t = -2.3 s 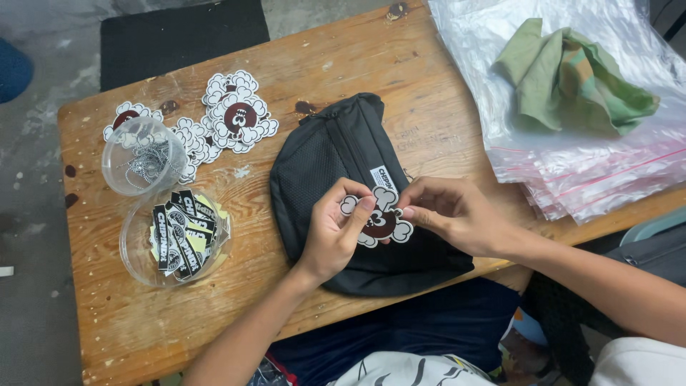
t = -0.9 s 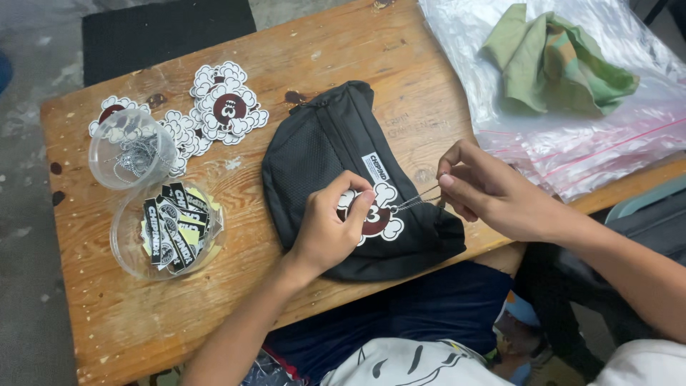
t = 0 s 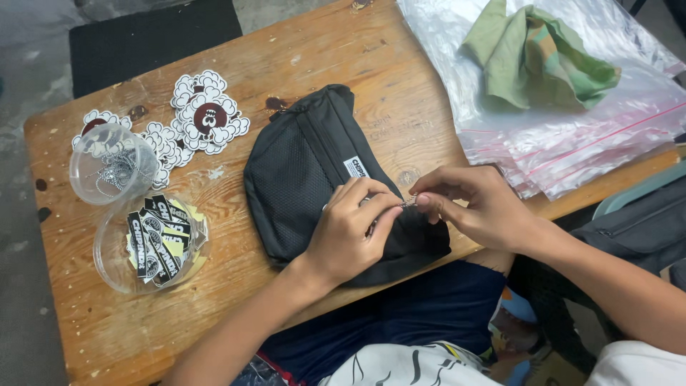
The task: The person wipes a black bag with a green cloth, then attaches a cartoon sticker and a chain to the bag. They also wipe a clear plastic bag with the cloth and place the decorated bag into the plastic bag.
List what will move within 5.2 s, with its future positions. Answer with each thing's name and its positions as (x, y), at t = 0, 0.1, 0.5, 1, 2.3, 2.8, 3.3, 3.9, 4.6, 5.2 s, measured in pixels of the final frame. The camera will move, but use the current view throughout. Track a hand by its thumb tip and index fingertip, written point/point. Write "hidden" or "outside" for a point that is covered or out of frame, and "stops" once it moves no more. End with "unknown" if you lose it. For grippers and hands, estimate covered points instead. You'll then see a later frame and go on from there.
cartoon skull-and-bones sticker tag: (370, 218) (371, 218) (357, 220) (345, 208) stops
metal ball chain: (407, 203) (405, 200) (391, 197) (421, 203) (419, 195) (411, 200) (404, 206) (395, 206) (394, 208) hidden
left hand: (396, 206)/(397, 208) (391, 198)/(397, 200) (351, 220)/(368, 220) (420, 198)/(418, 197) (414, 190)/(421, 191) (414, 202)/(421, 201) (410, 203)/(421, 206) (411, 205)/(413, 208) (413, 206)/(406, 208) (413, 213)/(414, 215)
right hand: (420, 200)/(410, 194) (425, 195)/(410, 191) (434, 195)/(413, 186) (431, 199)/(438, 185) (430, 218)/(423, 202) (430, 209)/(432, 208) (430, 199)/(434, 199) (428, 202)/(433, 201) stops

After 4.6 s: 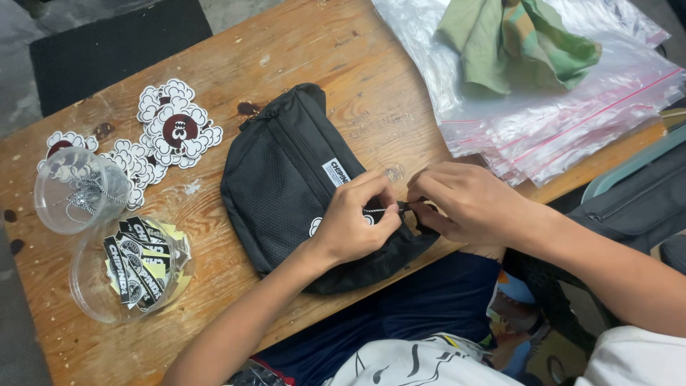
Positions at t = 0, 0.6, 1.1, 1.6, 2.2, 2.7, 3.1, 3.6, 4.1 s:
left hand: (396, 207)/(389, 210) (397, 215)/(398, 217) (398, 211)/(398, 213) (397, 210)/(399, 208) (399, 211)/(408, 205) (391, 213)/(393, 212) (399, 214)/(395, 213) (397, 213)/(394, 214) (401, 213)/(398, 211)
right hand: (413, 204)/(414, 201) (410, 207)/(417, 205) (408, 207)/(416, 204) (411, 206)/(417, 204) (408, 202)/(410, 201) (406, 203)/(410, 202) (405, 203)/(411, 203) (408, 204)/(408, 203) (409, 204)/(402, 191)

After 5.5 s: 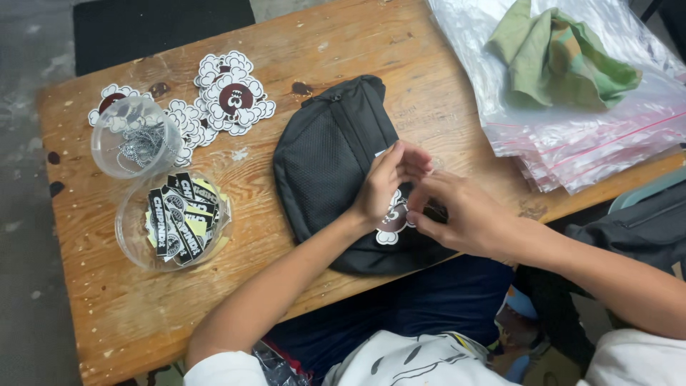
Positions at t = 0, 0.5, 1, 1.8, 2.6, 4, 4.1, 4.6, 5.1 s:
metal ball chain: hidden hidden (437, 190) (450, 199) (450, 195) (447, 202) (447, 202) (442, 197) (442, 199)
left hand: (400, 142)/(431, 157) (401, 147)/(429, 151) (437, 190)/(445, 181) (443, 184)/(445, 174) (443, 187)/(443, 186) (445, 189)/(456, 188) (444, 189)/(455, 187) (432, 180)/(433, 186) (430, 183)/(433, 191)
right hand: (408, 218)/(413, 211) (404, 207)/(406, 205) (443, 187)/(439, 184) (459, 170)/(463, 157) (449, 182)/(445, 175) (452, 185)/(454, 182) (453, 185)/(451, 182) (452, 185)/(454, 182) (451, 190)/(454, 195)

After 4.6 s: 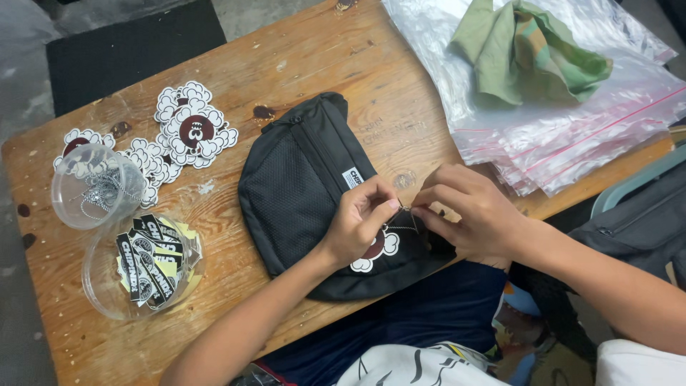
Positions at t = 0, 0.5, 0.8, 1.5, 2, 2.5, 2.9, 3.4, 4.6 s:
metal ball chain: (406, 218) (407, 219) (412, 220) (408, 222) (410, 223) (409, 222) (408, 224) (408, 221) (395, 247)
left hand: (396, 200)/(397, 205) (394, 203)/(398, 211) (407, 209)/(409, 207) (404, 206)/(406, 212) (405, 208)/(402, 209) (402, 208)/(400, 215) (405, 206)/(403, 214) (398, 209)/(398, 214) (397, 328)/(405, 322)
right hand: (414, 205)/(414, 203) (414, 211)/(418, 216) (415, 206)/(417, 213) (409, 211)/(408, 206) (411, 210)/(414, 209) (413, 206)/(413, 202) (412, 208)/(411, 207) (409, 213)/(412, 213) (335, 161)/(337, 143)

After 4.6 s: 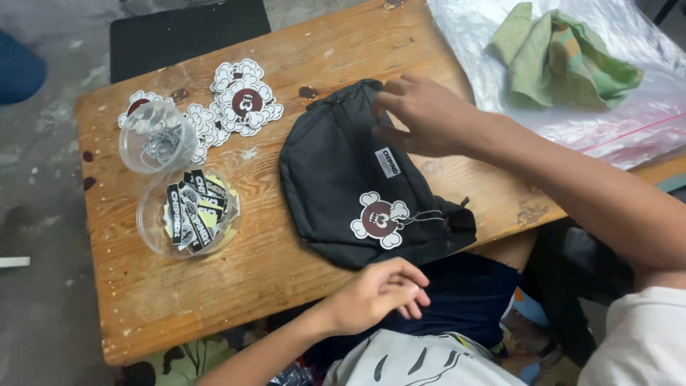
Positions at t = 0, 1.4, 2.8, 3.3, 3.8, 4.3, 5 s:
black zippered bag: (362, 180) outside (649, 253) stops
cartoon skull-and-bones sticker tag: (379, 220) outside outside outside hidden hidden hidden
metal ball chain: (422, 217) (653, 232) hidden outside hidden hidden hidden
green cloth: (562, 60) (562, 60) (531, 53) (595, 45) (407, 135) (368, 137) (348, 245)
clear plastic zip bag: hidden hidden (565, 59) (564, 58) (412, 137) (384, 150) (381, 152)
left hand: (417, 288)/(424, 286) (652, 219)/(666, 202) (543, 136)/(553, 122) (548, 76)/(564, 74) (362, 194)/(371, 186) (307, 176)/(304, 140) (309, 181)/(309, 140)
right hand: (376, 134)/(379, 118) outside (567, 68)/(573, 75) (663, 5)/outside (423, 146)/(421, 116) (353, 162)/(335, 114) (355, 248)/(343, 247)

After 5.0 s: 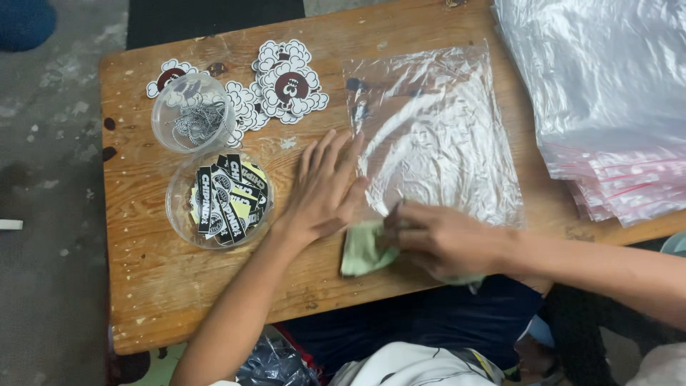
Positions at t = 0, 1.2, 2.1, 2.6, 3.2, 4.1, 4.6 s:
green cloth: (391, 249) (473, 44) (426, 211) (447, 168) (399, 180) (430, 87) (434, 174)
left hand: (368, 179)/(365, 135) (386, 223)/(372, 154) (382, 227)/(372, 156) (364, 189)/(371, 155) (388, 237)/(368, 142) (387, 235)/(371, 144) (386, 236)/(373, 156)
right hand: (407, 255)/(396, 252) (468, 60)/(478, 40) (412, 235)/(401, 209) (441, 188)/(432, 154) (376, 188)/(360, 172) (430, 112)/(425, 78) (432, 197)/(426, 174)

